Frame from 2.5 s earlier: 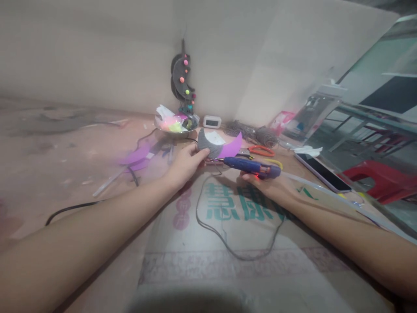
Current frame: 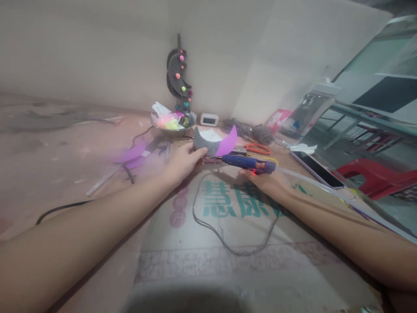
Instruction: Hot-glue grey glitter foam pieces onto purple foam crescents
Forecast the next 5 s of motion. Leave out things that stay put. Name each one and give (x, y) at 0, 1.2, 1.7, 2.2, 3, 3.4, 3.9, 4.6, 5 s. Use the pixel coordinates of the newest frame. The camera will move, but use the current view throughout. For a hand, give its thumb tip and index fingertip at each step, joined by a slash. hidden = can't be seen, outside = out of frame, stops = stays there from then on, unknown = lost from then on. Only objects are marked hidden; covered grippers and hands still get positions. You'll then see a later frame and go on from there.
blue hot glue gun: (248, 163) hidden hidden (254, 158) (258, 155) (259, 154) (263, 153) (262, 160) (255, 167)
left hand: (208, 150)/(205, 155) (209, 151)/(209, 154) (210, 151)/(211, 152) (209, 152)/(210, 152) (209, 153)/(211, 151) (210, 154)/(213, 151) (210, 154)/(211, 154) (209, 150)/(207, 155) (209, 149)/(207, 155)

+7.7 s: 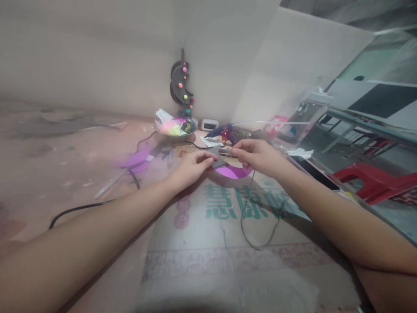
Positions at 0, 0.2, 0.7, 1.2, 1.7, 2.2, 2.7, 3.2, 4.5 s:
grey and purple foam crescent piece: (225, 166) (229, 165) (230, 169) (229, 161) (232, 164) (238, 167) (228, 165) (229, 170) (232, 167)
length of brown twine: (250, 244) (257, 242) (263, 234) (269, 228) (272, 226) stops
left hand: (215, 161)/(217, 161) (218, 169)/(221, 159) (224, 173)/(224, 164) (222, 167)/(222, 160) (225, 170)/(224, 162) (229, 175)/(229, 168) (212, 160)/(215, 160) (213, 162)/(216, 162) (218, 169)/(225, 164)
right hand: (231, 151)/(233, 156) (234, 151)/(235, 157) (235, 148)/(236, 154) (247, 156)/(249, 160) (246, 160)/(248, 163) (241, 156)/(242, 158) (242, 146)/(236, 144) (229, 167)/(228, 169) (235, 166)/(234, 170)

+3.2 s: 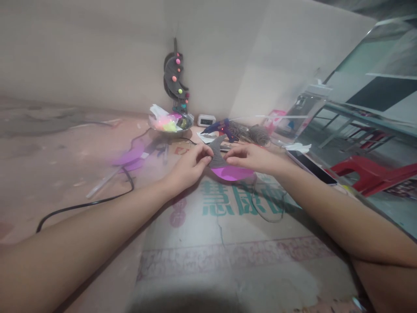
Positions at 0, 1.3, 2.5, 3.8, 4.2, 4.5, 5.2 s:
left hand: (210, 158)/(212, 158) (214, 165)/(222, 160) (214, 165)/(223, 161) (213, 165)/(223, 161) (213, 157)/(216, 152) (213, 158)/(209, 168) (211, 154)/(206, 162)
right hand: (225, 163)/(224, 165) (231, 162)/(231, 166) (232, 162)/(232, 166) (232, 163)/(232, 167) (230, 158)/(233, 164) (221, 163)/(225, 169) (220, 165)/(221, 167)

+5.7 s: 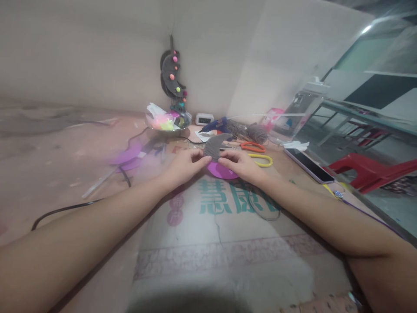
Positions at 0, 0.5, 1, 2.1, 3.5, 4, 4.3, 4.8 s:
left hand: (211, 158)/(208, 165) (209, 153)/(206, 159) (208, 154)/(205, 161) (208, 152)/(203, 161) (205, 149)/(202, 158) (206, 149)/(203, 158) (206, 149)/(202, 159) (210, 155)/(204, 164)
right hand: (218, 161)/(216, 162) (218, 163)/(219, 167) (217, 163)/(219, 167) (217, 165)/(218, 167) (220, 159)/(223, 164) (218, 159)/(227, 167) (218, 159)/(226, 168) (219, 159)/(220, 164)

